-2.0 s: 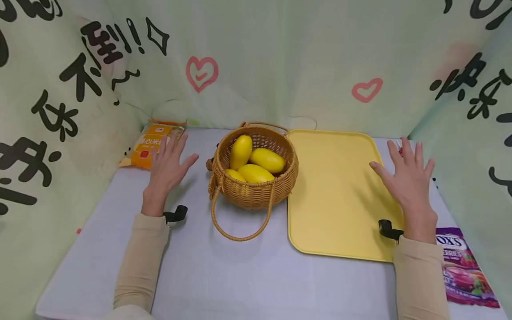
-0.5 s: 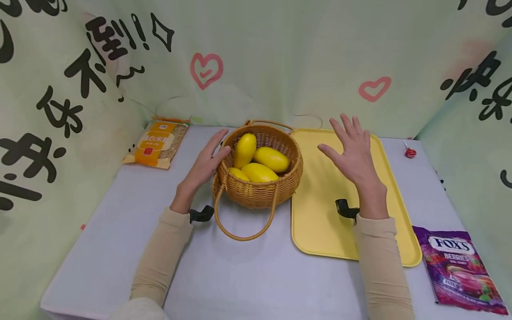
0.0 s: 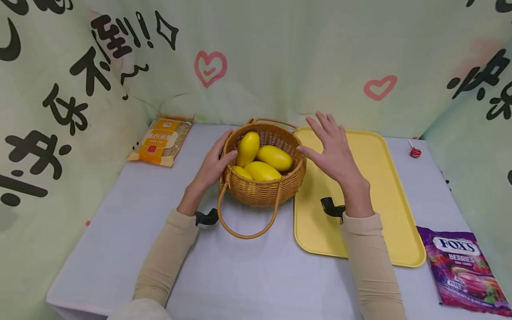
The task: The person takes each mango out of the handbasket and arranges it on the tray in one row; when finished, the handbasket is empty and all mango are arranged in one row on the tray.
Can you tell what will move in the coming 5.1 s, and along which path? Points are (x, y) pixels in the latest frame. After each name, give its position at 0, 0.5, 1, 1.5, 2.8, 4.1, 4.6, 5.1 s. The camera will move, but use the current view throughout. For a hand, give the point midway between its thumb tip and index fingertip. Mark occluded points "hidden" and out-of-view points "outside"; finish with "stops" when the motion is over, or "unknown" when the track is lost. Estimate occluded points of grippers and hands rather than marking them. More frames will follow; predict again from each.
yellow mango: (262, 172) (262, 172) (262, 172) (262, 172) (258, 174) (255, 152) (261, 133) (274, 124)

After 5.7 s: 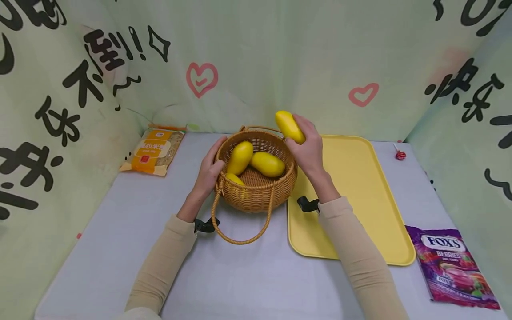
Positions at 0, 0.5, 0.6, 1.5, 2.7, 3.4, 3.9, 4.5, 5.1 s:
yellow mango: (290, 127) (299, 136) (300, 138) (298, 146) stops
yellow mango: (268, 164) (268, 164) (268, 164) (268, 164) (268, 164) (268, 164) (268, 164) (268, 164) (256, 161)
right hand: (296, 127) (306, 136) (307, 138) (307, 146) (307, 138) (297, 125) (277, 135) (259, 151) (258, 161)

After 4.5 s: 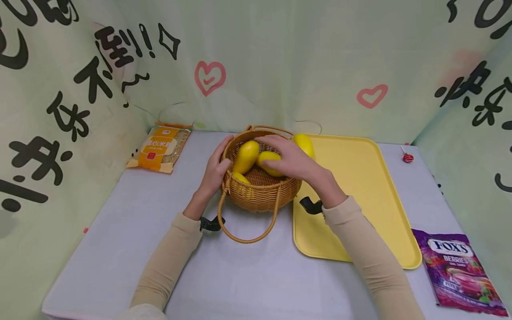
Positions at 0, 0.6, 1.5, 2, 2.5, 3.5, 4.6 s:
yellow mango: (270, 163) (264, 161) (263, 167) (262, 170) stops
right hand: (266, 151) (264, 160) (268, 165) (269, 173) (267, 176) (267, 173) (266, 168)

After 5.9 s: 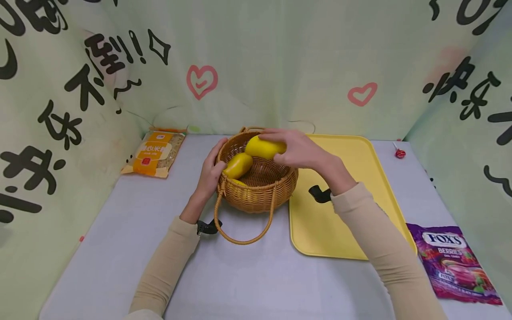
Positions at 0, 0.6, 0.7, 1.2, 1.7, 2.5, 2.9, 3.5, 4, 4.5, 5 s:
yellow mango: (265, 148) (279, 137) (282, 136) (300, 130) (318, 137) (320, 151) (317, 148) stops
right hand: (275, 147) (288, 138) (290, 137) (310, 131) (327, 136) (328, 151) (324, 149) (322, 147) (327, 141) (324, 136) (304, 133)

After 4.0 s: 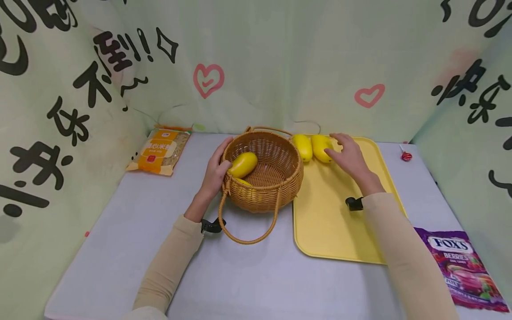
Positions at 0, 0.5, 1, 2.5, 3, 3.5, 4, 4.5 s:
right hand: (333, 143) (330, 137) (310, 134) (254, 171) (249, 181) (246, 182) (245, 189) (249, 185)

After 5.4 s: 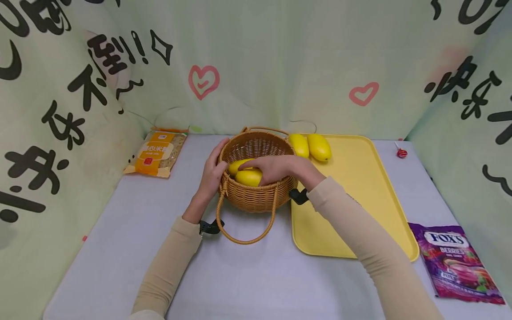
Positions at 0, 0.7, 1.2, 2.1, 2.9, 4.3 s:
yellow mango: (250, 178) (258, 158) (268, 140) (307, 128) (336, 133) (341, 151)
right hand: (255, 178) (264, 158) (274, 142) (312, 130) (340, 134) (346, 152)

